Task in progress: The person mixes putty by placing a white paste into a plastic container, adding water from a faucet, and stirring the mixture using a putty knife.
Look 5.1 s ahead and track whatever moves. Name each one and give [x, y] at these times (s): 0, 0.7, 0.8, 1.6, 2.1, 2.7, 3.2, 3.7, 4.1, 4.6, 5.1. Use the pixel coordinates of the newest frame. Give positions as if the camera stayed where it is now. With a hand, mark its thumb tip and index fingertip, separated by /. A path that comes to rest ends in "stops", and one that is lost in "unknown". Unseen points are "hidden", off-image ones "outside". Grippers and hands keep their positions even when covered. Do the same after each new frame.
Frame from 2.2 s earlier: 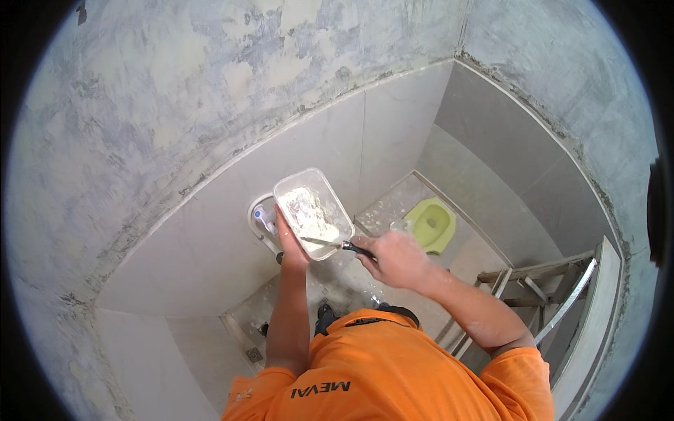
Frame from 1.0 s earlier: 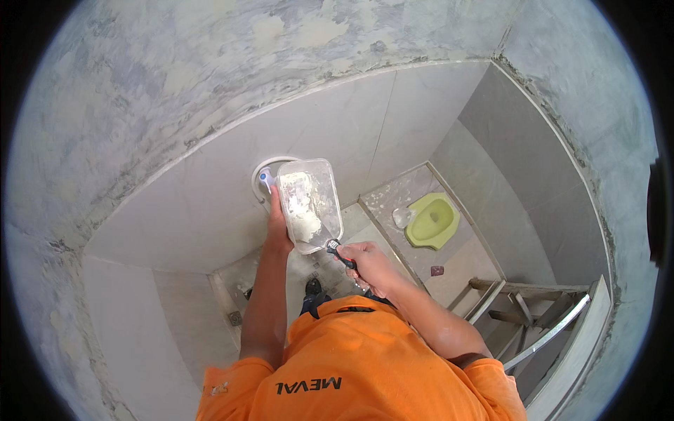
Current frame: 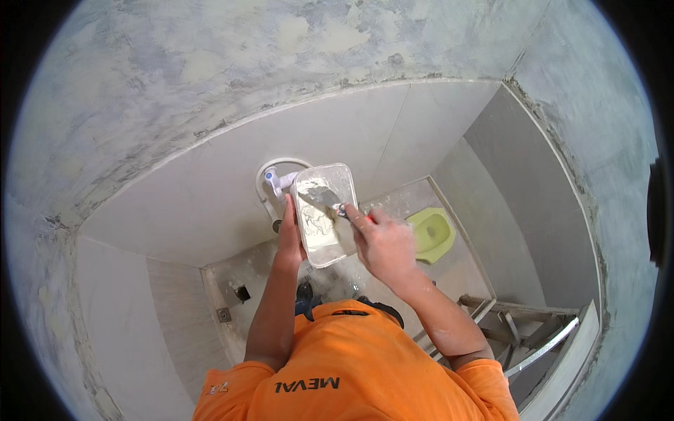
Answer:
clear plastic container of white putty: [326, 215] [307, 217] [306, 217] [308, 213] [306, 213] [321, 204] [310, 202] [316, 197] [314, 199] [326, 190] [330, 199]
putty knife with black and red handle: [339, 209] [337, 244] [340, 238] [344, 236] [341, 252] [335, 230] [354, 239] [339, 247] [337, 249] [342, 229] [344, 218]
left hand: [284, 197]/[308, 190] [271, 202]/[297, 195] [271, 203]/[296, 195] [270, 196]/[297, 188] [270, 197]/[291, 182] [282, 194]/[300, 179] [271, 187]/[292, 170] [273, 176]/[294, 155] [274, 176]/[299, 157] [285, 171]/[305, 153] [291, 178]/[316, 165]
right hand: [358, 235]/[352, 212] [359, 258]/[353, 239] [359, 254]/[354, 237] [357, 250]/[359, 241] [353, 256]/[356, 259] [343, 234]/[339, 251] [367, 241]/[369, 260] [349, 254]/[350, 274] [345, 255]/[344, 274] [350, 237]/[348, 259] [353, 222]/[350, 247]

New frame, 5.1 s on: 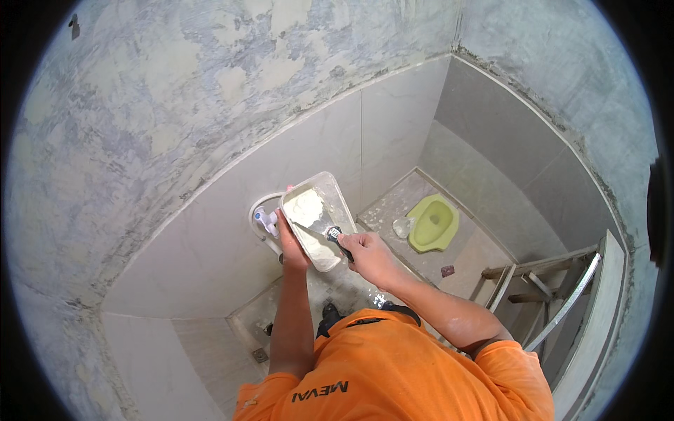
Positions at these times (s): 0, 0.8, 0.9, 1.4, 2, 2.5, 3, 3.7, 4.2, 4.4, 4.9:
clear plastic container of white putty: [318, 220] [315, 218] [319, 222] [306, 215] [282, 211] [302, 213] [308, 189] [315, 195] [307, 191] [294, 190] [324, 226]
putty knife with black and red handle: [332, 234] [339, 247] [332, 237] [338, 238] [351, 260] [348, 222] [356, 235] [371, 225] [361, 239] [368, 249] [358, 237]
left hand: [276, 212]/[297, 193] [275, 215]/[292, 195] [278, 218]/[296, 199] [265, 223]/[287, 202] [251, 221]/[268, 204] [274, 225]/[288, 204] [272, 197]/[293, 178] [278, 208]/[293, 185] [276, 208]/[293, 187] [264, 207]/[277, 184] [282, 217]/[298, 194]
right hand: [341, 236]/[346, 258] [347, 247]/[355, 268] [340, 240]/[347, 261] [362, 254]/[354, 234] [375, 277]/[365, 252] [360, 232]/[358, 247] [367, 241]/[367, 260] [376, 239]/[377, 228] [365, 257]/[371, 237] [372, 263]/[377, 246] [374, 251]/[375, 234]

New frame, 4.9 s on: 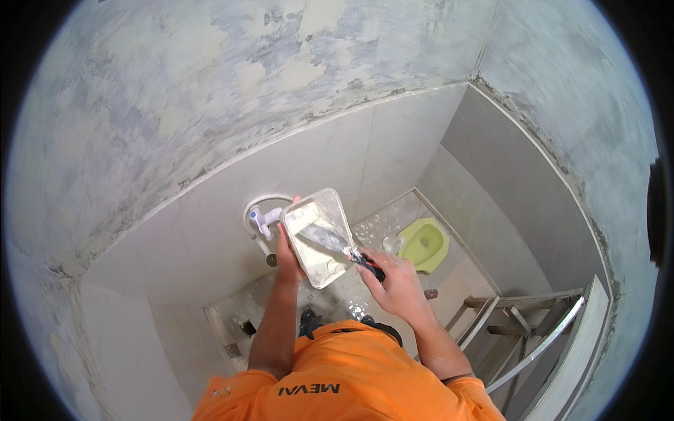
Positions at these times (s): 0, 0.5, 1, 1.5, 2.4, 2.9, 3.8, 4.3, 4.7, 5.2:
clear plastic container of white putty: [318, 237] [321, 244] [333, 249] [332, 248] [325, 253] [327, 256] [320, 261] [320, 261] [315, 257] [315, 252]
putty knife with black and red handle: [352, 254] [342, 240] [364, 238] [363, 239] [352, 238] [358, 240] [353, 254] [341, 242] [353, 247] [340, 269]
left hand: [279, 222]/[297, 201] [283, 228]/[314, 219] [302, 232]/[326, 226] [298, 222]/[329, 221] [295, 227]/[324, 227] [293, 227]/[323, 226] [287, 228]/[317, 225] [293, 238]/[320, 233] [281, 236]/[312, 229] [276, 231]/[308, 222]
right hand: [365, 270]/[368, 253] [356, 257]/[355, 240] [376, 255]/[375, 239] [379, 254]/[379, 238] [374, 251]/[365, 235] [380, 253]/[370, 236] [380, 268]/[373, 249] [364, 258]/[359, 237] [375, 259]/[373, 244] [359, 280]/[354, 270]

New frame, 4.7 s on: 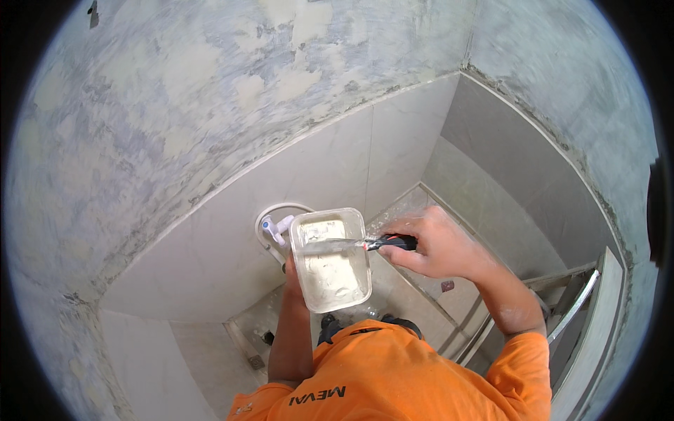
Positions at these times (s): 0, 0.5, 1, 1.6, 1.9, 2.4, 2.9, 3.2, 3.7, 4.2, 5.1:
clear plastic container of white putty: [331, 259] [330, 254] [321, 247] [323, 245] [315, 233] [326, 234] [323, 240] [326, 242] [311, 240] [311, 238] [314, 232]
putty knife with black and red handle: [368, 243] [357, 267] [346, 275] [346, 244] [342, 267] [353, 269] [360, 248] [360, 232] [357, 242] [350, 268] [356, 257]
left hand: [295, 242]/[324, 231] [290, 238]/[320, 225] [281, 236]/[307, 221] [280, 229]/[308, 207] [278, 222]/[297, 201] [283, 224]/[312, 209] [281, 230]/[311, 215] [281, 228]/[312, 215] [263, 236]/[287, 215] [265, 239]/[294, 214] [269, 237]/[291, 214]
right hand: [389, 253]/[386, 239] [376, 276]/[370, 266] [367, 283]/[359, 270] [365, 265]/[361, 248] [360, 288]/[355, 268] [369, 285]/[367, 265] [379, 261]/[374, 248] [379, 251]/[374, 237] [375, 258]/[375, 247] [363, 274]/[365, 276] [373, 271]/[374, 257]

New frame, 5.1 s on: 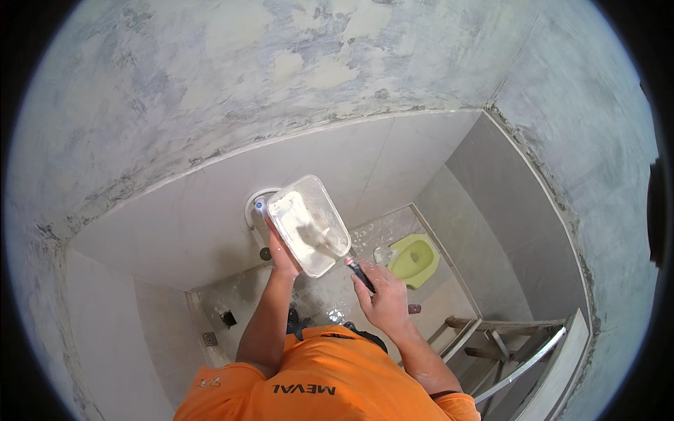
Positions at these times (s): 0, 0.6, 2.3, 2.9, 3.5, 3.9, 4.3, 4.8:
clear plastic container of white putty: [309, 225] [307, 234] [301, 222] [316, 237] [319, 238] [316, 238] [320, 217] [323, 212]
putty knife with black and red handle: [348, 260] [346, 262] [328, 280] [344, 268] [351, 266] [354, 271] [340, 265] [335, 263]
left hand: [262, 219]/[289, 202] [262, 227]/[291, 210] [261, 217]/[277, 202] [274, 230]/[303, 214] [280, 232]/[311, 222] [281, 229]/[307, 221] [291, 211]/[305, 200] [287, 200]/[311, 193]
right hand: [362, 278]/[366, 264] [354, 275]/[358, 268] [339, 284]/[333, 295] [354, 272]/[345, 279] [361, 287]/[366, 271] [363, 285]/[368, 280] [347, 277]/[343, 282] [347, 267]/[339, 281]

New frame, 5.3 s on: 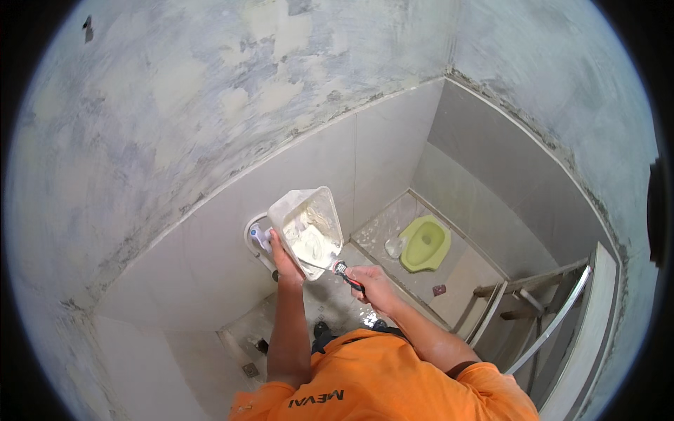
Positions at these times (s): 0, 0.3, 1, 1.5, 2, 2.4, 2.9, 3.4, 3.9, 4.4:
clear plastic container of white putty: [307, 229] [308, 235] [320, 239] [314, 241] [305, 227] [309, 226] [314, 236] [306, 237] [324, 241] [319, 235]
putty knife with black and red handle: [338, 267] [359, 242] [358, 253] [355, 249] [341, 264] [337, 266] [343, 269] [336, 268] [339, 248] [348, 245]
left hand: [270, 232]/[295, 216] [271, 242]/[290, 220] [284, 239]/[310, 225] [275, 238]/[301, 223] [270, 238]/[285, 217] [274, 228]/[295, 212] [275, 238]/[300, 219] [267, 238]/[290, 220] [290, 240]/[311, 229] [290, 244]/[309, 226]
right hand: [349, 270]/[346, 283] [366, 257]/[367, 250] [376, 261]/[377, 248] [370, 262]/[372, 251] [350, 274]/[350, 273] [347, 268]/[347, 282] [352, 270]/[354, 285] [344, 272]/[344, 285] [346, 251]/[348, 269] [358, 261]/[361, 247]

